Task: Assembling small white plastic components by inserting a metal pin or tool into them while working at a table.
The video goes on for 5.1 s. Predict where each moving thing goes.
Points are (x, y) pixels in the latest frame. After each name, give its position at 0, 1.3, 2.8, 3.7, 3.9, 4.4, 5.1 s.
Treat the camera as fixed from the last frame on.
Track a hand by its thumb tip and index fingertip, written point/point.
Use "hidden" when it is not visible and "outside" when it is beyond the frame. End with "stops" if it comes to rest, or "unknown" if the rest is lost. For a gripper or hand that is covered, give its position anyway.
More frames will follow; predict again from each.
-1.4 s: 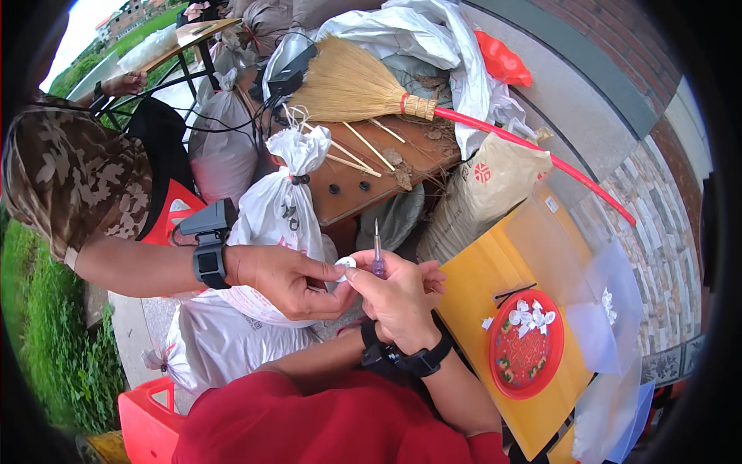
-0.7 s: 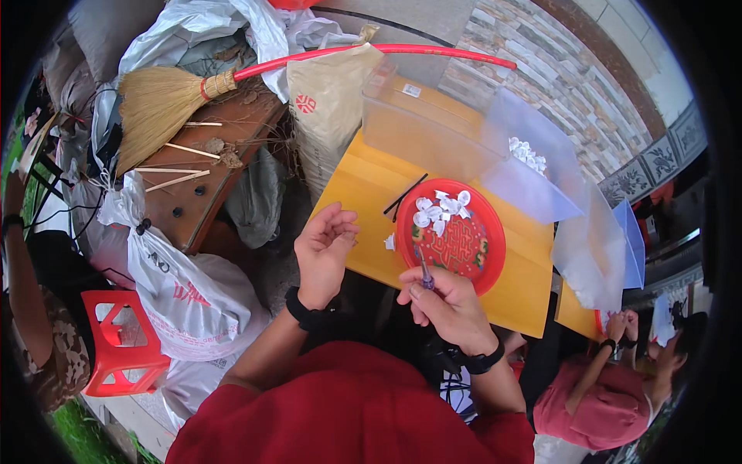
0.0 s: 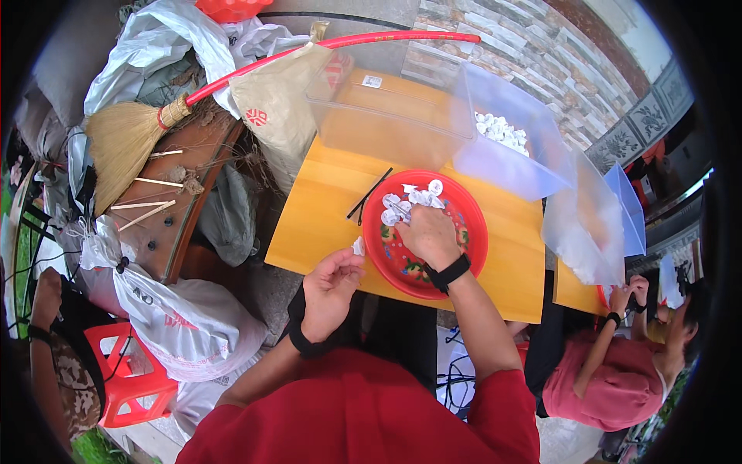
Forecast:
small screwdriver with purple handle: hidden (419, 296) (395, 317) (390, 310) (391, 313) (394, 312) (397, 315)
round white plastic component: hidden (388, 296) (372, 296) stops
left hand: (353, 274)/(353, 250) (379, 296)/(388, 285) (367, 297)/(374, 279) (371, 301)/(373, 285) stops
right hand: (403, 224)/(415, 226) (403, 304)/(401, 301) (404, 335)/(402, 313) (403, 329)/(392, 299) (397, 321)/(388, 297) (402, 321)/(385, 303) (406, 335)/(402, 309)

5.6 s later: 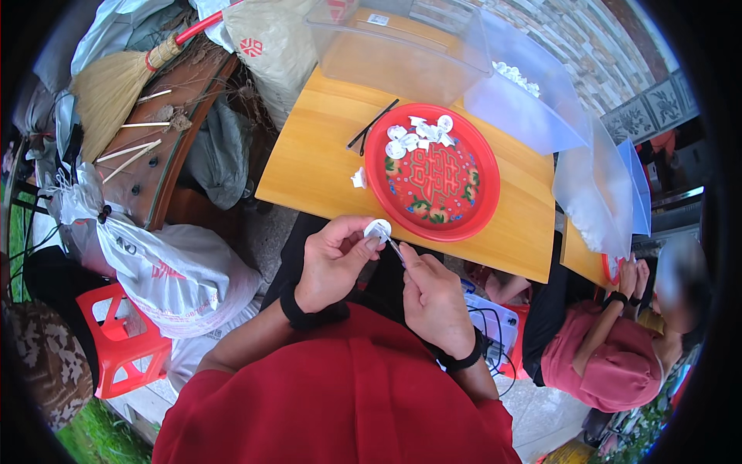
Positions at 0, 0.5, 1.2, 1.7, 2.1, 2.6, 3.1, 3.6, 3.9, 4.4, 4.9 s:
right hand: (410, 282)/(405, 247) (417, 280)/(410, 244) (411, 272)/(401, 244) (402, 277)/(395, 242) (417, 277)/(412, 243) (419, 280)/(414, 247) (419, 280)/(414, 248) (419, 280)/(414, 259) (417, 277)/(415, 259) (405, 275)/(395, 243) (399, 285)/(395, 247)

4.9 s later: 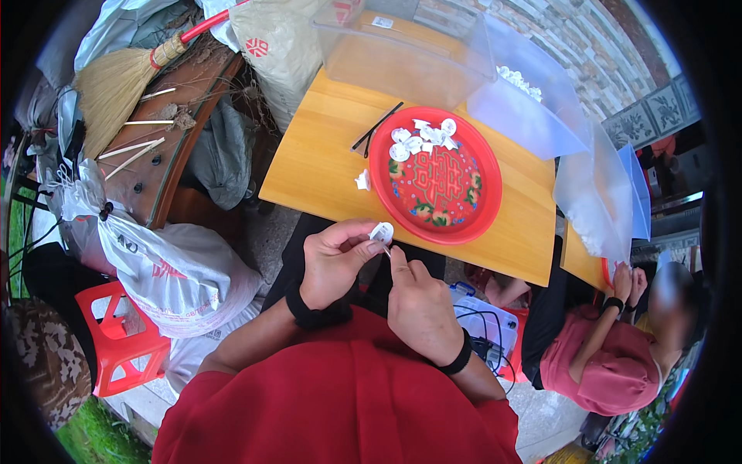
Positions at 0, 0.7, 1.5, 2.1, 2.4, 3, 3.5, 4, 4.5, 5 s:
small screwdriver with purple handle: (388, 252) (400, 253) (401, 253) (402, 253) (398, 259) (394, 255) (402, 255) (402, 262) (398, 263) (422, 249)
round white plastic component: (381, 234) (383, 237) (383, 246) (387, 243) (386, 245) (385, 247) (387, 246) (390, 249) (388, 255) (383, 240)
left hand: (376, 243)/(378, 222) (371, 235)/(384, 222) (379, 244)/(388, 235) (380, 255)/(391, 227) (381, 257)/(392, 231) (379, 259)/(390, 236) (380, 259)/(393, 235) (382, 259)/(396, 236) (381, 265)/(396, 246) (376, 250)/(382, 223)
right hand: (401, 287)/(398, 250) (415, 284)/(410, 248) (410, 289)/(406, 265) (430, 289)/(420, 254) (423, 296)/(416, 258) (418, 285)/(417, 261) (426, 289)/(423, 257) (427, 296)/(421, 261) (424, 291)/(418, 272) (444, 279)/(432, 246)

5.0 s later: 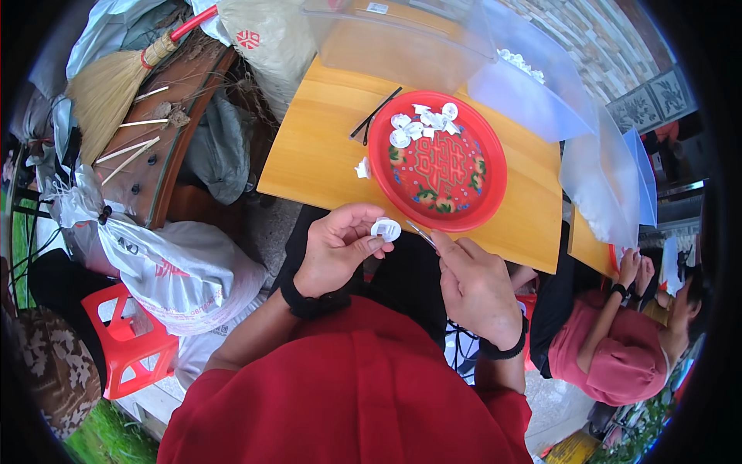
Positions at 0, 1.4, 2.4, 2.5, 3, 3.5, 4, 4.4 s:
small screwdriver with purple handle: (427, 238) (399, 240) (411, 216) (411, 214) (424, 233) (410, 240) (413, 244) (413, 245)
left hand: (379, 240)/(384, 212) (379, 237)/(379, 217) (386, 248)/(386, 220) (387, 249)/(386, 220) (384, 243)/(385, 215) (386, 247)/(392, 225) stops
right hand: (450, 268)/(437, 235) (415, 269)/(413, 250) (403, 239)/(406, 235) (405, 237)/(407, 235) (444, 255)/(440, 227) (433, 268)/(434, 242) (440, 263)/(434, 245) (440, 260)/(435, 246)

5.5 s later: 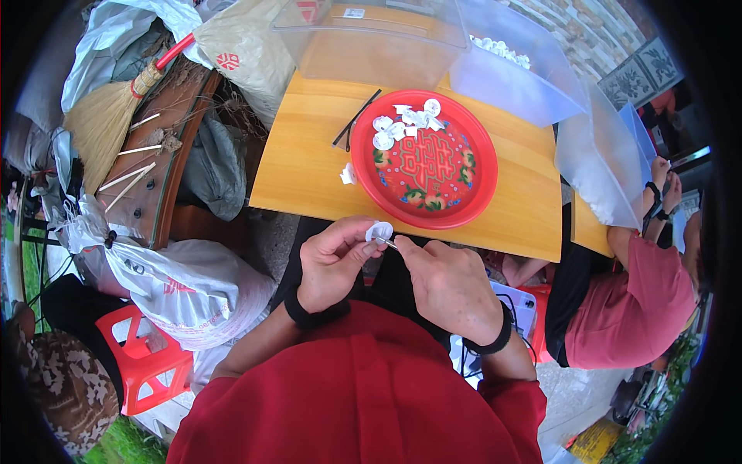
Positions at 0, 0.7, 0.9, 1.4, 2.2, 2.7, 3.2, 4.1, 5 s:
small screwdriver with purple handle: (391, 244) (386, 245) (405, 237) (406, 205) (547, 136) (426, 229) (394, 233) (413, 228) (419, 256)
round white plastic component: (379, 233) (377, 238) (370, 224) (390, 220) hidden hidden hidden hidden hidden
round white plastic component: (349, 175) (349, 175) (349, 175) (349, 175) (351, 175) (325, 177) (379, 244) (389, 240) (375, 224)
left hand: (371, 246)/(377, 223) (370, 247)/(376, 227) (367, 236)/(369, 213) (384, 236)/(380, 207) (349, 178)/(340, 163) (319, 178)/(323, 174) (376, 243)/(383, 231) (380, 244)/(389, 224) (365, 232)/(371, 206)
right hand: (420, 271)/(409, 241) (412, 272)/(410, 257) (416, 259)/(413, 237) (401, 225)/(404, 224) (537, 151)/(530, 148) (418, 242)/(418, 242) (388, 246)/(389, 241) (396, 250)/(397, 250) (415, 276)/(417, 245)

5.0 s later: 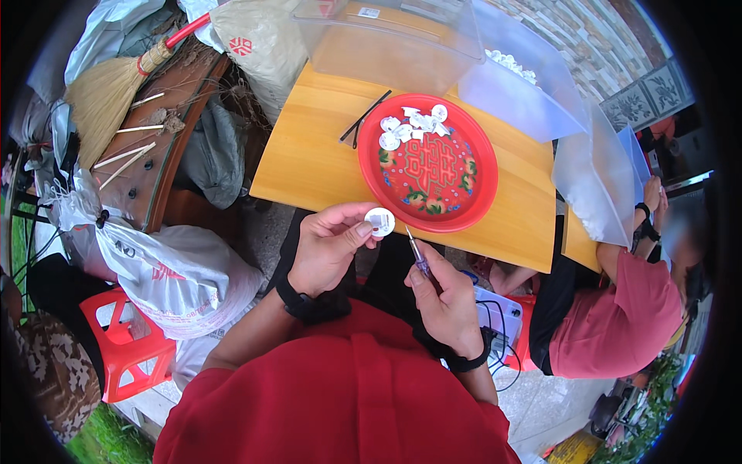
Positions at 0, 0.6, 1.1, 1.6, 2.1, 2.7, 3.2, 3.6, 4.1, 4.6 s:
small screwdriver with purple handle: (419, 256) (398, 254) (394, 249) (389, 245) (407, 245) (405, 252) (394, 254) (391, 239) (391, 244) (396, 247)
left hand: (367, 229)/(375, 204) (369, 230)/(375, 207) (370, 231)/(376, 210) (367, 228)/(376, 211) (362, 222)/(369, 202) (373, 235)/(376, 207) (367, 237)/(376, 215) stops
right hand: (414, 276)/(417, 246) (398, 280)/(401, 246) (400, 277)/(401, 244) (396, 268)/(392, 249) (412, 269)/(406, 250) (409, 276)/(408, 256) (414, 279)/(404, 248) (417, 272)/(407, 236) (418, 272)/(410, 241) (421, 278)/(412, 244)

